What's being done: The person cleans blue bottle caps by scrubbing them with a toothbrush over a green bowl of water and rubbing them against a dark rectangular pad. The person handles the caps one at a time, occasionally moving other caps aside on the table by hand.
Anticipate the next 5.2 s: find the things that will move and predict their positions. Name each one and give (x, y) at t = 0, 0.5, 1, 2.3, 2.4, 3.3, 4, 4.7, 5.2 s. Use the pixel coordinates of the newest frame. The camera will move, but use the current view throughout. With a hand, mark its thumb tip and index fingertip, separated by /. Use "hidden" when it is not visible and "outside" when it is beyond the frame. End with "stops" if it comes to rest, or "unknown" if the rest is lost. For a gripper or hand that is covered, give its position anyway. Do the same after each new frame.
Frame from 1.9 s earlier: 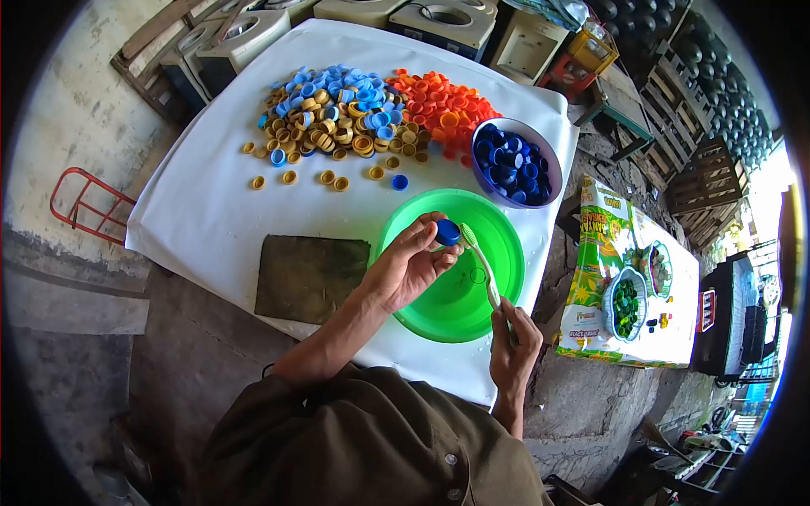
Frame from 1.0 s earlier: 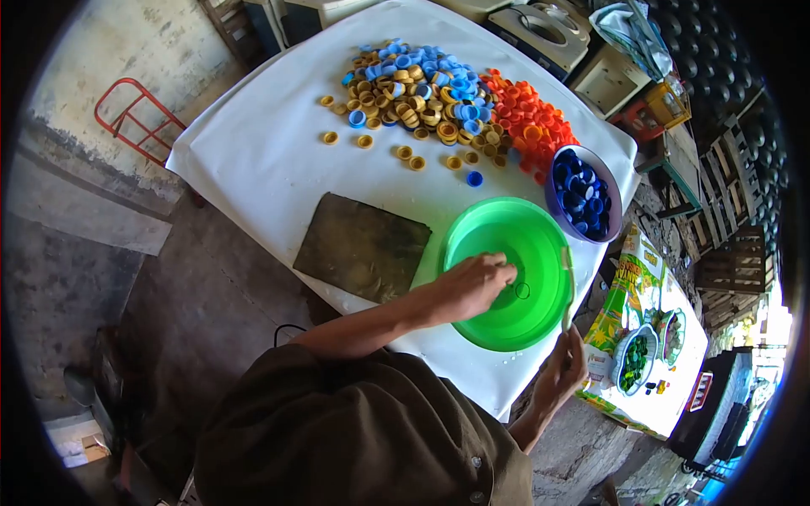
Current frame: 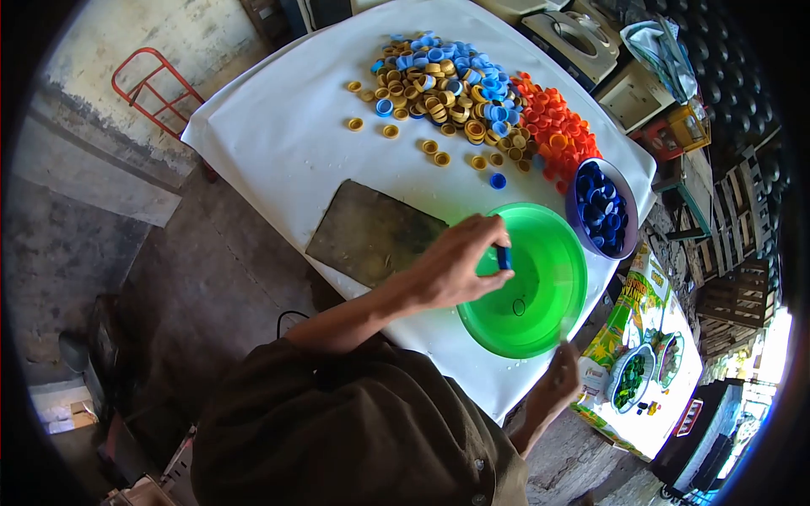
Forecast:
white and green toothbrush: (564, 331) (555, 298) (551, 298) (539, 302) (540, 300) (543, 320) (566, 335) (566, 353) (578, 325)
dark blue bottle cap: (502, 257) (395, 258) hidden (379, 264) (384, 274) (375, 242) (375, 210) hidden hidden
left hand: (506, 273)/(504, 243) (410, 280)/(421, 262) (388, 243)/(399, 228) (381, 268)/(383, 250) (383, 279)/(386, 260) (372, 254)/(375, 225) (385, 216)/(368, 209) (620, 232)/(639, 215) (415, 148)/(414, 141)
right hand: (560, 349)/(563, 341) (553, 342)/(557, 334) (550, 341)/(553, 333) (540, 344)/(543, 337) (541, 344)/(543, 336) (546, 361)/(547, 353) (573, 367)/(577, 353) (573, 380)/(575, 371) (581, 367)/(582, 356)

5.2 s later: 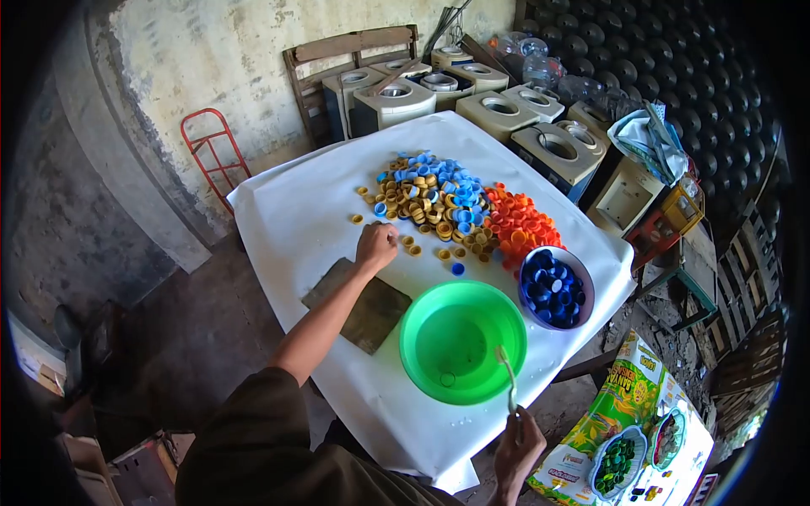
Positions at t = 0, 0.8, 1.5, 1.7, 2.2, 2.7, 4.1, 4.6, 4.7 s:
white and green toothbrush: (511, 378) (474, 351) (470, 349) (471, 345) (468, 342) (461, 340) (481, 345) stops
dark blue bottle cap: hidden (394, 218) (385, 228) (382, 225) (386, 230) (390, 235) (463, 327) (470, 317) (469, 311)
gold bottle cap: hidden (398, 218) (393, 225) (392, 227) (388, 233) (395, 238) (393, 263) stops
left hand: (396, 240)/(395, 235) (395, 225)/(400, 212) (377, 239)/(388, 228) (379, 236)/(390, 224) (387, 242)/(390, 232) (396, 247)/(389, 228) (466, 330)/(482, 300) (466, 329)/(484, 311) (467, 322)/(484, 307)
right hand: (515, 417)/(518, 408) (456, 389)/(462, 387) (469, 382)/(476, 379) (473, 377)/(479, 373) (473, 372)/(478, 367) (467, 370)/(472, 365) (481, 378)/(487, 372) (485, 378)/(493, 369) (485, 375)/(492, 365)

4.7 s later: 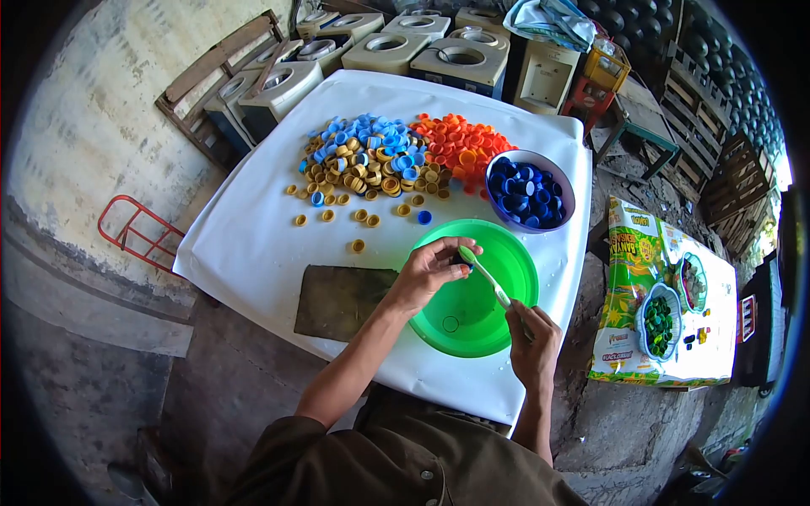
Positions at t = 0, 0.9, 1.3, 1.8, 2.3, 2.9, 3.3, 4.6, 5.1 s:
white and green toothbrush: (491, 280) (490, 280) (496, 277) (501, 276) (504, 276) (541, 274) (518, 281) (494, 284) (489, 286)
dark blue bottle cap: (461, 258) (457, 241) (471, 262) (465, 247) (468, 251) (471, 274) (390, 288) (330, 290) (345, 285)
left hand: (465, 270)/(474, 247) (452, 251)/(460, 220) (462, 261)/(479, 246) (447, 247)/(458, 238) (452, 254)/(463, 244) (477, 283)/(477, 266) (394, 291)/(395, 274) (334, 287)/(329, 281) (348, 290)/(345, 276)
right hand: (510, 314)/(512, 300) (507, 311)/(507, 297) (511, 313)/(510, 301) (514, 319)/(514, 308) (514, 317)/(515, 307) (547, 317)/(547, 308) (538, 316)/(540, 306) (515, 318)/(517, 309) (510, 319)/(511, 311)

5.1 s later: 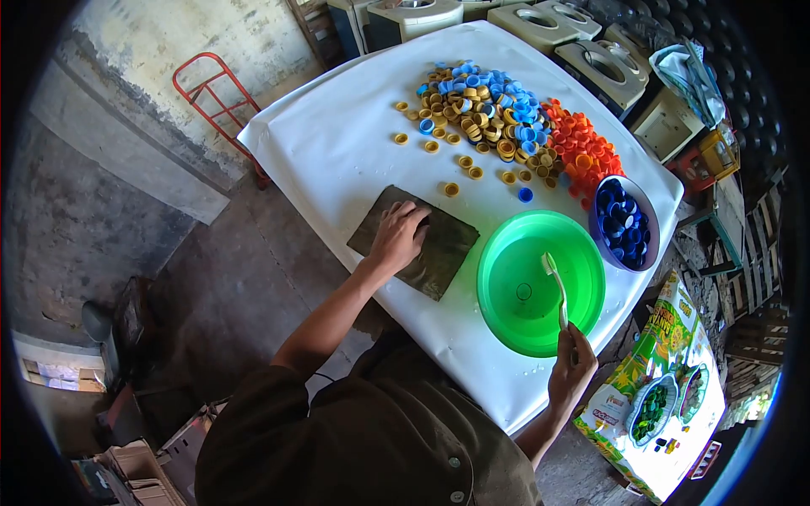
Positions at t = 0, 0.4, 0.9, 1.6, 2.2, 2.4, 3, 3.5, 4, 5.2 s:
white and green toothbrush: (562, 292) (563, 291) (561, 295) (553, 308) (559, 317) (562, 310) (549, 290) (576, 299) (579, 291) (567, 289)
dark blue bottle cap: (423, 221) (417, 247) (410, 244) (590, 210) hidden hidden hidden hidden hidden hidden
blue bottle cap: (524, 194) (524, 194) (524, 194) (524, 194) (524, 194) (524, 194) (515, 273) (543, 267) (561, 248) (550, 244)
left hand: (424, 228)/(428, 213) (420, 258)/(423, 241) (408, 252)/(414, 235) (586, 222)/(599, 208) (565, 179)/(581, 174) (518, 201)/(530, 188) (513, 273)/(516, 260) (542, 279)/(550, 258) (558, 248)/(571, 240) (552, 247)/(566, 234)
right hand: (566, 333)/(568, 326) (565, 332)/(568, 324) (563, 333)/(566, 325) (558, 343)/(561, 336) (563, 354)/(567, 346) (569, 343)/(571, 335) (559, 311)/(558, 307) (585, 334)/(587, 326) (580, 331)/(585, 318) (567, 329)/(572, 316)

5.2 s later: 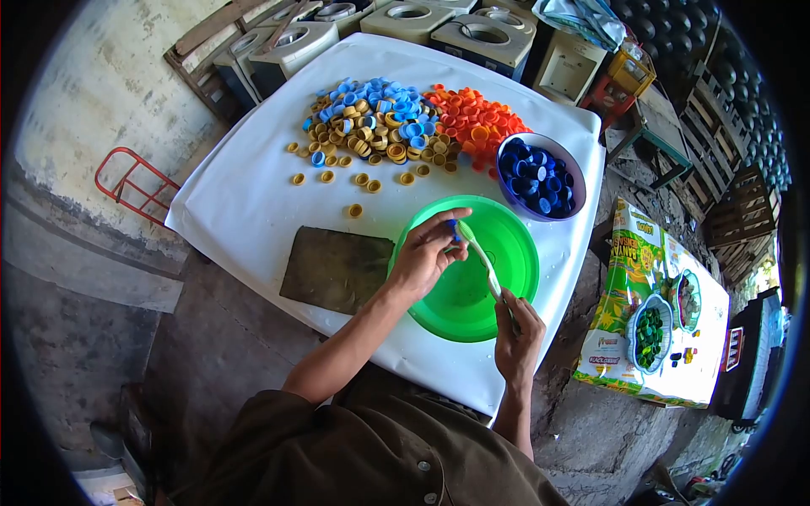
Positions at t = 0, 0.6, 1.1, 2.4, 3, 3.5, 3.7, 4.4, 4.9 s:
blue bottle cap: (453, 230) (468, 248) (457, 230) (355, 281) (330, 262) (313, 261) (313, 261) (361, 305) (349, 295)
left hand: (455, 232)/(466, 214) (461, 258)/(472, 238) (439, 228)/(459, 217) (355, 284)/(349, 264) (336, 265)/(330, 253) (312, 270)/(307, 253) (313, 270)/(309, 255) (361, 315)/(357, 298) (349, 305)/(353, 285)

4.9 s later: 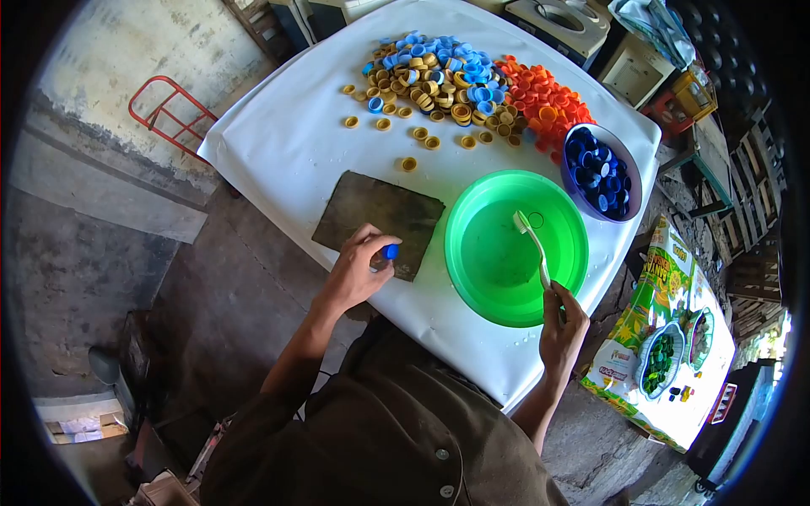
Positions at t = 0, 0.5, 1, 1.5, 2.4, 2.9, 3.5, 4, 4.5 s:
white and green toothbrush: (542, 252) (543, 255) (533, 263) (533, 263) (526, 263) (556, 268) (525, 291) (551, 260) (540, 251)
blue bottle cap: (390, 252) (404, 265) (599, 181) hidden hidden hidden hidden hidden hidden
dark blue bottle cap: hidden hidden hidden hidden (448, 131) (472, 158) (514, 210) (522, 215) (526, 210)
left hand: (387, 263)/(396, 242) (399, 270)/(409, 254) (591, 180)/(599, 176) (542, 140)/(555, 132) (449, 137)/(445, 113) (482, 252)/(497, 241) (504, 213)/(523, 204) (509, 213)/(527, 200) (507, 207)/(529, 195)
right hand: (550, 292)/(551, 284) (550, 292)/(552, 284) (541, 294)/(544, 287) (541, 299)/(544, 292) (538, 297)/(542, 289) (563, 305)/(566, 301) (536, 319)/(542, 310) (554, 301)/(560, 290) (548, 293)/(555, 279)

